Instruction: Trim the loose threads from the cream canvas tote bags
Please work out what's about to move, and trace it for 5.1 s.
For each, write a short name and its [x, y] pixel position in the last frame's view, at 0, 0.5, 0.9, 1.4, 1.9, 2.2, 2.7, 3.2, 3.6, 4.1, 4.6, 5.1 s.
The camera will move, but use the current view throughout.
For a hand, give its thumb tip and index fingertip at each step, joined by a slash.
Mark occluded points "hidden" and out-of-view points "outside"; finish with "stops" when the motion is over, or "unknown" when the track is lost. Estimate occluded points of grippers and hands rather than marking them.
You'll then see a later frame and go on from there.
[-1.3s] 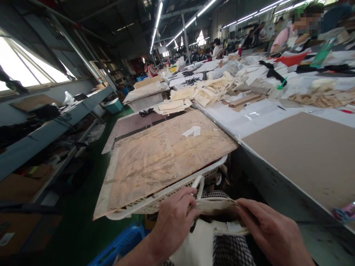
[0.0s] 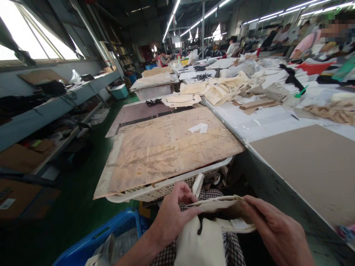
cream canvas tote bag: [205, 233] [206, 232] [206, 229] [213, 226] [212, 222] [210, 221] [207, 225] [201, 224] [207, 224] outside [209, 259] [215, 248]
left hand: [198, 210]/[194, 198] [199, 206]/[199, 208] [206, 208]/[206, 206] [220, 203]/[213, 205] [232, 198]/[217, 206] [233, 203]/[228, 205] [235, 201]/[229, 204] [224, 199]/[227, 193] [221, 195]/[215, 203] [216, 188]/[227, 175] [186, 207]/[193, 189] [185, 210]/[191, 196]
right hand: [247, 207]/[242, 200] [246, 206]/[241, 199] [245, 206]/[239, 201] [246, 200]/[240, 198] [243, 200]/[237, 205] [241, 203]/[241, 212] [238, 199]/[235, 207] [239, 198]/[234, 206] [240, 197]/[236, 206] [223, 182]/[217, 181] [218, 257]/[219, 227] [238, 234]/[233, 236]

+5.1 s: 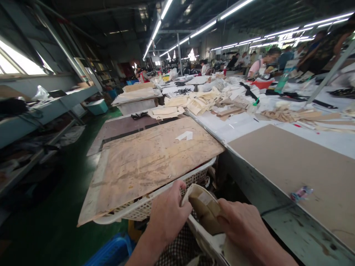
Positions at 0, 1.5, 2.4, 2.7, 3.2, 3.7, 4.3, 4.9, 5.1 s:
cream canvas tote bag: [210, 229] [200, 230] [202, 228] [201, 228] [206, 233] [210, 230] [213, 236] [212, 235] [213, 238]
left hand: [182, 203]/[185, 191] [190, 196]/[194, 200] [193, 194]/[195, 199] [190, 209]/[191, 196] [187, 205]/[188, 200] [188, 205]/[194, 201] [191, 208]/[198, 206] [193, 202]/[198, 200] [193, 201]/[197, 197]
right hand: [226, 215]/[223, 217] [218, 226]/[213, 228] [220, 224]/[216, 228] [219, 223]/[215, 226] [219, 218]/[217, 214] [224, 208]/[220, 208] [231, 217]/[226, 220] [227, 221]/[226, 228] [227, 224]/[226, 232]

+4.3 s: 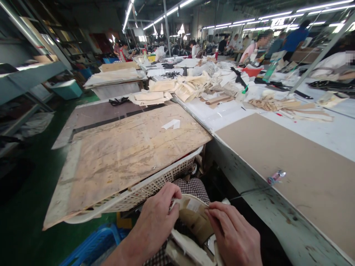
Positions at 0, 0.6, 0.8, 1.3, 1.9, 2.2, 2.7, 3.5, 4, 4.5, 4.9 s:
cream canvas tote bag: [194, 233] [194, 231] [194, 235] [197, 247] [194, 233] [193, 237] [192, 236] [192, 243] [187, 238] [195, 243] [196, 234]
left hand: [173, 205]/[180, 202] [176, 198]/[180, 196] [176, 197]/[180, 193] [200, 215]/[202, 216] [188, 207]/[184, 206] [187, 222]/[190, 222] [181, 206]/[177, 209] [186, 222]/[184, 220] [175, 213]/[175, 215] [185, 225]/[185, 233] [190, 203]/[187, 208]
right hand: [214, 212]/[209, 214] [210, 215]/[209, 222] [209, 218]/[208, 227] [210, 219]/[208, 227] [208, 213]/[207, 221] [207, 214]/[205, 219] [203, 213]/[196, 213] [205, 218]/[197, 214] [199, 218]/[194, 216] [204, 219]/[198, 217] [208, 212]/[201, 213]

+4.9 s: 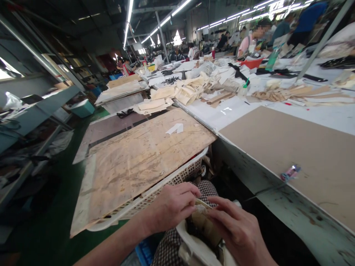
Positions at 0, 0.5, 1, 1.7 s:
cream canvas tote bag: [204, 238] [203, 235] [201, 237] [200, 228]
left hand: [195, 207]/[193, 211] [191, 201]/[190, 207] [194, 204]/[185, 202] [185, 201]/[187, 200]
right hand: [215, 214]/[208, 216] [211, 212]/[212, 219] [208, 211]/[208, 212] [201, 202]/[196, 202]

